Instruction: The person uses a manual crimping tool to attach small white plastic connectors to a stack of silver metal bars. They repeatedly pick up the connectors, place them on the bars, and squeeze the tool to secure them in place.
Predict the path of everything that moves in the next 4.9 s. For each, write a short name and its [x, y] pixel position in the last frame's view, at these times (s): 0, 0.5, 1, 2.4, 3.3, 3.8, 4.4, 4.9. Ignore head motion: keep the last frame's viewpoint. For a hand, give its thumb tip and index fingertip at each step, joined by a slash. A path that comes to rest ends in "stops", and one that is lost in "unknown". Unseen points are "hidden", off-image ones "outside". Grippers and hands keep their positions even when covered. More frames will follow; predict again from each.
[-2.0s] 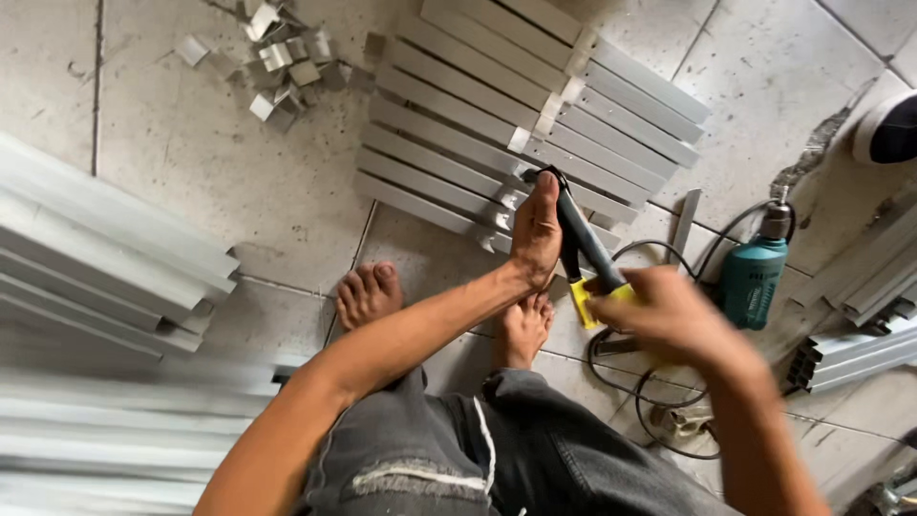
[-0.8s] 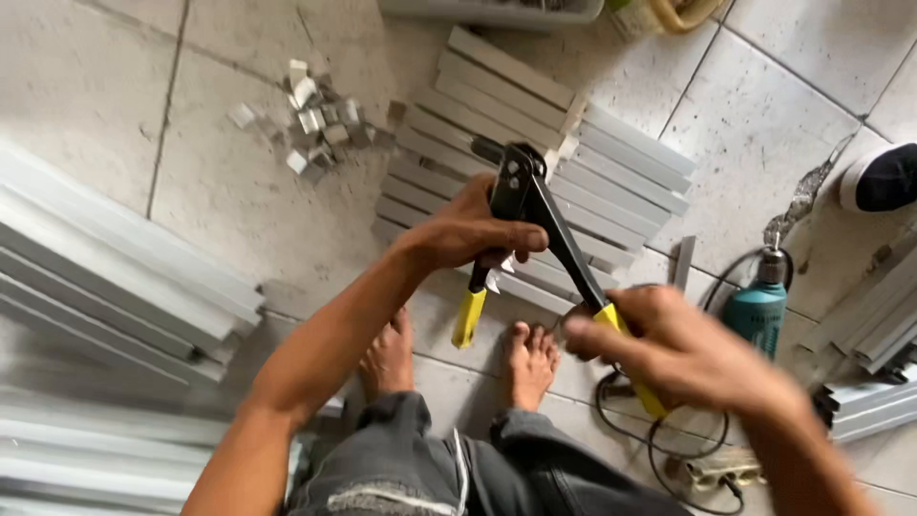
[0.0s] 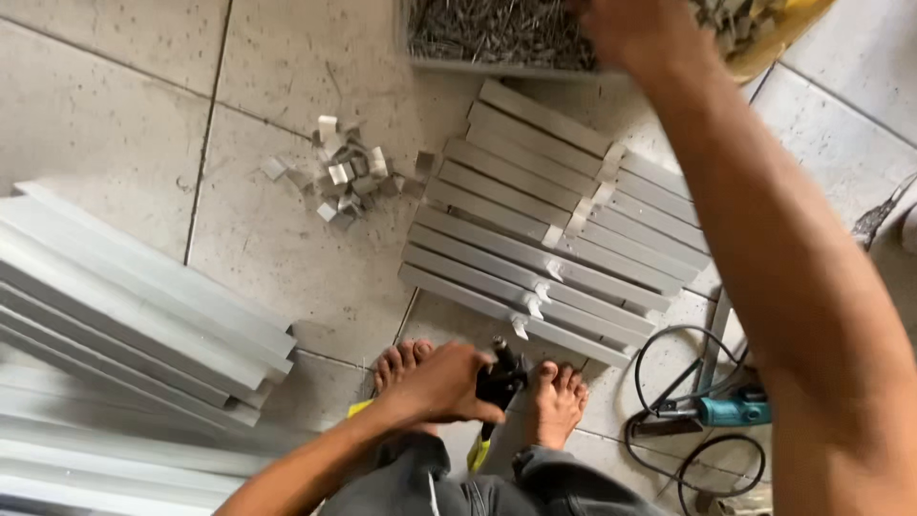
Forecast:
black hand riveter with yellow grips: [496, 390] [492, 384] [504, 415] [635, 349] [610, 321] [620, 334] [611, 325] [611, 316]
small silver-white angle bracket: [553, 236] [553, 236] [553, 236] [559, 254] stops
left hand: [501, 421]/[488, 391] [521, 413]/[509, 382] [538, 432]/[534, 409] [562, 268]/[561, 276] [570, 272]/[570, 272] [600, 268]/[628, 288] [587, 270]/[622, 307] [588, 266]/[620, 301]

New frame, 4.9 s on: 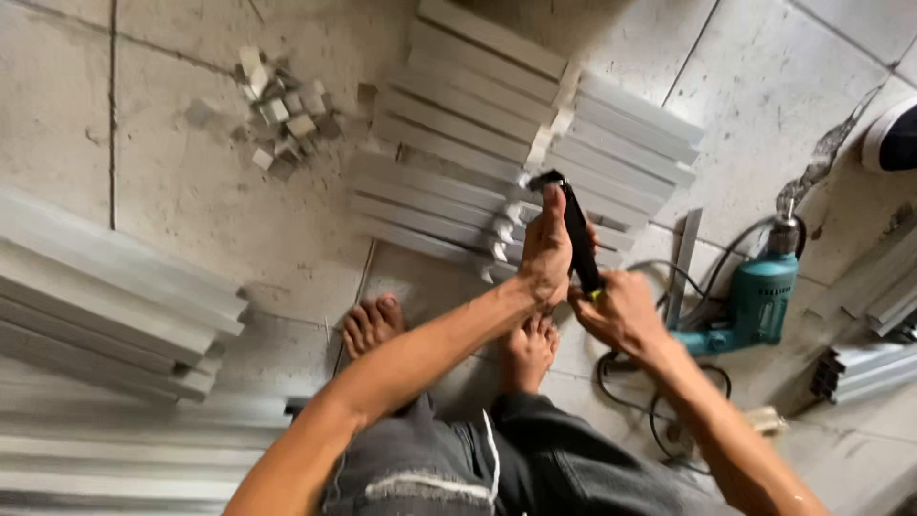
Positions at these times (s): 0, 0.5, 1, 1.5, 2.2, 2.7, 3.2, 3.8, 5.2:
black hand riveter with yellow grips: [579, 241] [582, 245] [583, 245] [565, 273] [460, 290] [498, 302] [468, 323] [580, 342] [621, 252]
left hand: [553, 187]/[588, 224] [553, 189]/[587, 226] [553, 184]/[594, 219] [541, 209]/[610, 220] [482, 314]/[471, 298] [505, 333]/[482, 318] [501, 334]/[484, 316] [640, 369]/[609, 335] [530, 173]/[537, 177]
right hand: [572, 305]/[590, 307] [578, 302]/[586, 305] [575, 310]/[595, 311] [537, 335]/[552, 344] outside outside [568, 308]/[578, 297] [528, 374]/[530, 323] [601, 263]/[624, 250]

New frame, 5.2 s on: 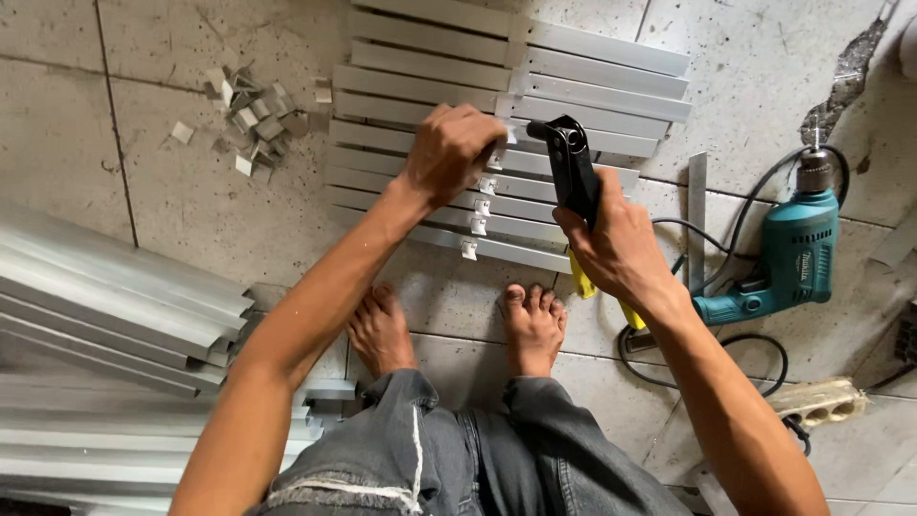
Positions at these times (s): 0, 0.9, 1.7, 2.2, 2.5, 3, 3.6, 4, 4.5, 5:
black hand riveter with yellow grips: [582, 201] [562, 191] [557, 197] [561, 191] [556, 172] [554, 188] [558, 195] [565, 197] [558, 197] [478, 224]
left hand: [494, 138]/[499, 140] [484, 135]/[503, 111] [525, 122]/[567, 169] [514, 131]/[547, 158] [511, 116]/[557, 154] [513, 125]/[558, 161] [518, 127]/[561, 159] [521, 132]/[556, 163] [510, 132]/[553, 126] [499, 177]/[506, 193]
right hand: [561, 215]/[586, 199] [546, 198]/[570, 185] [542, 271]/[562, 285] [574, 226]/[577, 264] [557, 252]/[577, 260] [551, 248]/[581, 251] [548, 267]/[564, 259] [582, 270]/[598, 274] [552, 263]/[570, 265] [460, 306]/[486, 312]

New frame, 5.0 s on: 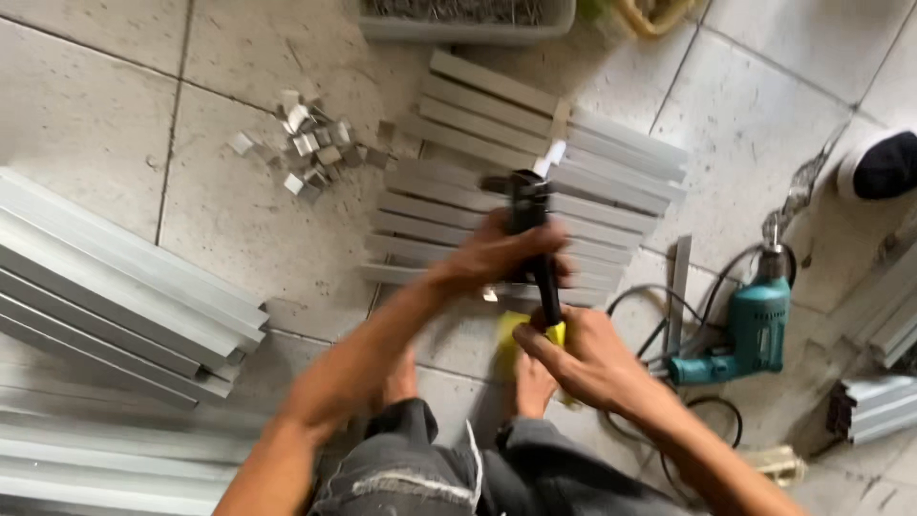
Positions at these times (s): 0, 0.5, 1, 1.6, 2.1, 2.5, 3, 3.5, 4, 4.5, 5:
black hand riveter with yellow grips: [539, 265] [469, 279] [475, 316] [482, 329] [533, 336] [596, 339] [645, 251] [622, 246] [598, 237] [601, 228] [582, 225]
left hand: [568, 229]/[564, 243] [485, 304]/[451, 292] [480, 339]/[465, 328] [505, 338]/[497, 325] [563, 357]/[540, 336] [668, 341]/[623, 322] [537, 179]/[537, 156] [537, 180]/[538, 184] [537, 171]/[548, 163] [547, 161]/[550, 149] [546, 204]/[549, 178]
right hand: [516, 335]/[531, 344] outside outside [583, 295]/[582, 289] [569, 377]/[605, 262] [544, 408]/[537, 358] [623, 285]/[620, 274] [606, 267]/[610, 259] [585, 258]/[589, 253] [598, 245]/[605, 253] [573, 254]/[581, 258]

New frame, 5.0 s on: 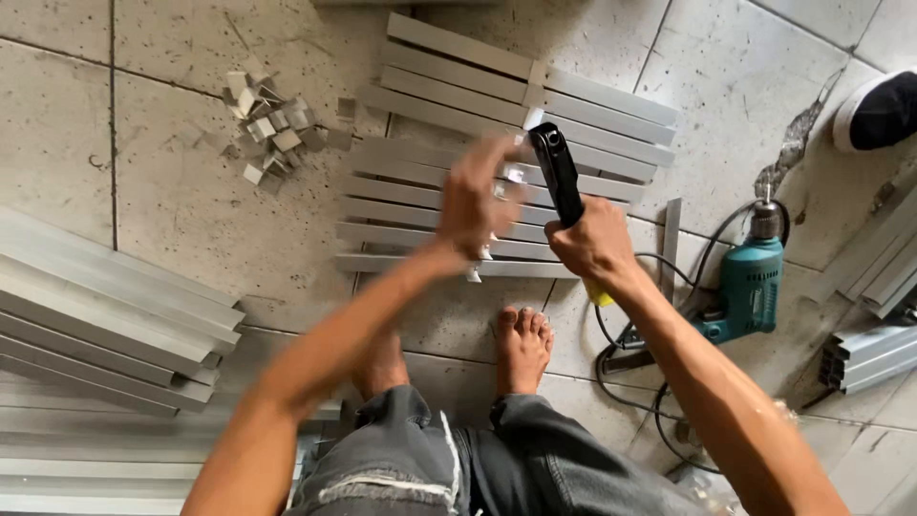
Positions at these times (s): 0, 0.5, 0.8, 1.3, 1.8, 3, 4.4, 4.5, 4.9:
black hand riveter with yellow grips: [566, 198] [580, 213] [573, 207] [575, 210] [585, 218] [486, 251] [465, 308] [471, 313] [477, 329]
left hand: [524, 179]/[525, 151] [544, 121]/[580, 169] [538, 127]/[572, 166] [540, 128]/[577, 166] [541, 130]/[568, 166] [494, 276]/[485, 249] [491, 318]/[477, 303] [491, 315]/[481, 304] [499, 331]/[486, 319]
right hand: [558, 229]/[566, 232] [596, 284]/[620, 303] [554, 264]/[576, 266] [551, 282]/[576, 267] [584, 263]/[601, 287] [577, 235]/[545, 226] [586, 283]/[592, 276] [585, 286]/[593, 276] [562, 307]/[568, 303]

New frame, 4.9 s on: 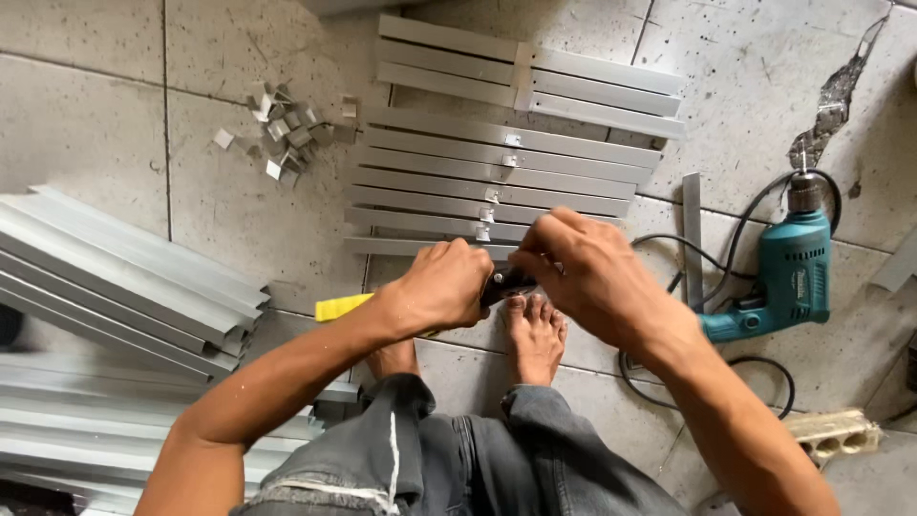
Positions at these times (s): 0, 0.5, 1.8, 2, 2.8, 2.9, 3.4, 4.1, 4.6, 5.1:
black hand riveter with yellow grips: [458, 294] [550, 266] [589, 152] [583, 154] [589, 147] [594, 137] [586, 148] stops
left hand: [479, 296]/[469, 286] [591, 284]/[537, 277] [530, 79]/[534, 77] [517, 84]/[530, 75] [525, 92]/[532, 69] [510, 89]/[526, 66] [548, 77]/[588, 105] [549, 75]/[588, 113] [548, 81]/[592, 115] [546, 90]/[591, 116]
right hand: [521, 258]/[528, 254] [538, 332]/[554, 348] [575, 184]/[576, 196] [570, 186]/[575, 196] [613, 174]/[614, 174] [599, 180]/[607, 171] [584, 184]/[590, 192] [597, 207]/[613, 210] [597, 211]/[611, 212] [584, 210]/[606, 212]

